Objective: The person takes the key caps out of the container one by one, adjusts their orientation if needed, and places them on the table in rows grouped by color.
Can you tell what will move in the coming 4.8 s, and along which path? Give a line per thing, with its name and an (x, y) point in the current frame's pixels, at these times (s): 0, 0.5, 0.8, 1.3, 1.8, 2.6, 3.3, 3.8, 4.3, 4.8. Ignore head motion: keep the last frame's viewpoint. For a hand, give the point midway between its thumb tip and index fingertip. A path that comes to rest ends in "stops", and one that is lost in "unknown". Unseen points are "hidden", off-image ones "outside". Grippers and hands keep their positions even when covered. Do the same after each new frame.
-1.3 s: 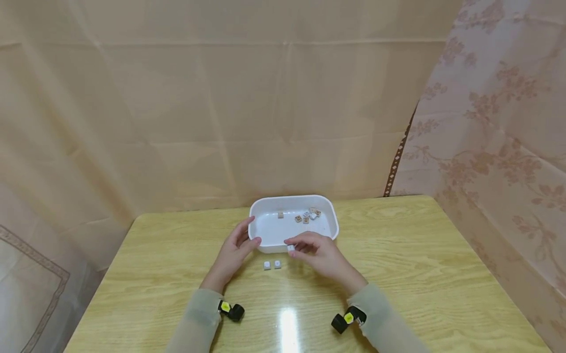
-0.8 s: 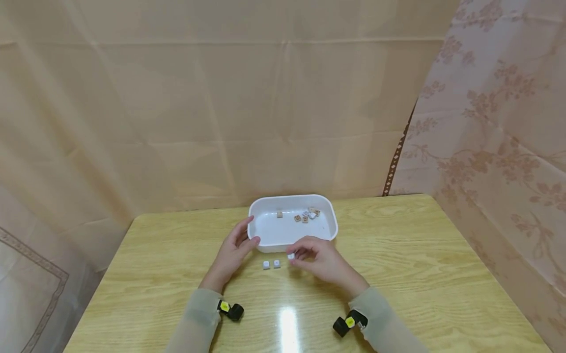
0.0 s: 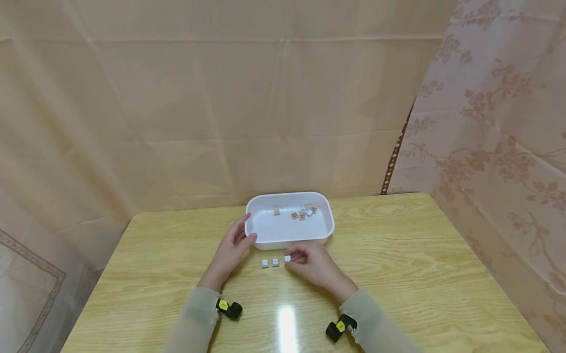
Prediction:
white key cap: (302, 212) (302, 212) (302, 212) (302, 212) (302, 212) (302, 212) (302, 212) (302, 212) (302, 212) (289, 212)
right hand: (286, 260) (286, 261) (285, 261) (285, 261) (286, 261) (287, 262) (295, 232) (298, 215) (299, 216) (291, 216)

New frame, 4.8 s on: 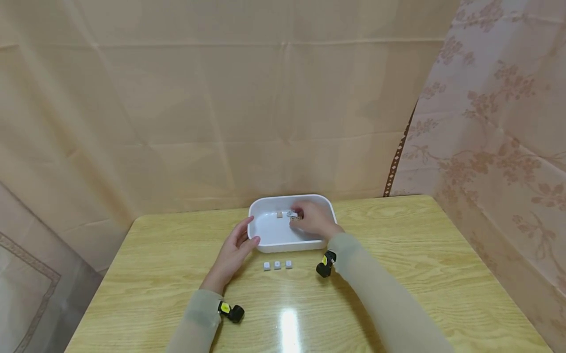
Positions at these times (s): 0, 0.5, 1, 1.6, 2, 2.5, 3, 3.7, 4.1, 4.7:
white key cap: hidden hidden (294, 215) (293, 220) (293, 220) (291, 221) (288, 217) (287, 214) (293, 223) (302, 242)
beige key cap: (294, 220) (292, 223) (290, 225) (290, 227) (289, 227) (288, 230) stops
right hand: (293, 218) (289, 217) (289, 219) (291, 221) (290, 222) (289, 225) (288, 220) (286, 217) (294, 226) (302, 245)

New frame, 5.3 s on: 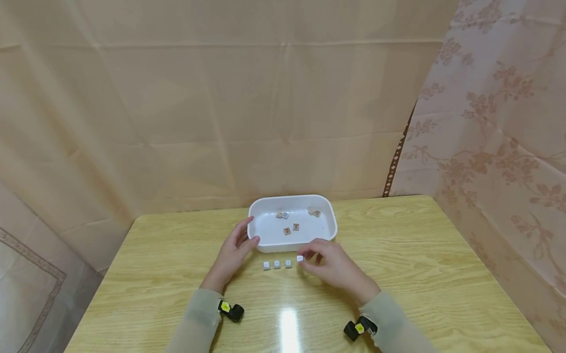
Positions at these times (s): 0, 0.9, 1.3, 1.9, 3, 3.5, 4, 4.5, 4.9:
right hand: (299, 259) (300, 262) (299, 263) (299, 262) (300, 263) (301, 263) (305, 260) (306, 250) (301, 235)

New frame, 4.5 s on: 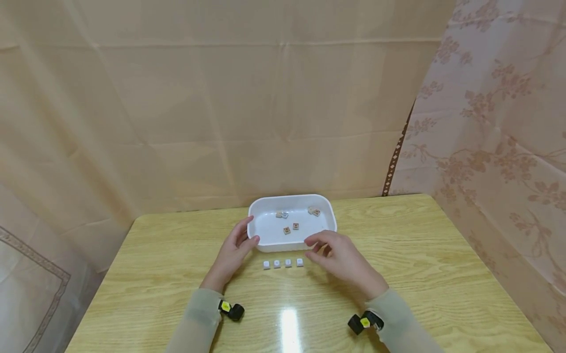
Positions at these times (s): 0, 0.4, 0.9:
right hand: (306, 249) (301, 234) (292, 212)

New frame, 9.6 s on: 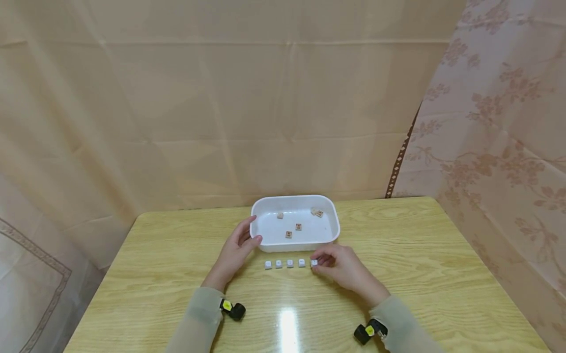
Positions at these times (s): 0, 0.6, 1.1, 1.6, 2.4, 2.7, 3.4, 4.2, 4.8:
right hand: (313, 264) (311, 263) (312, 263) (312, 263) (313, 263) (311, 253) (282, 210) (279, 219) (280, 222)

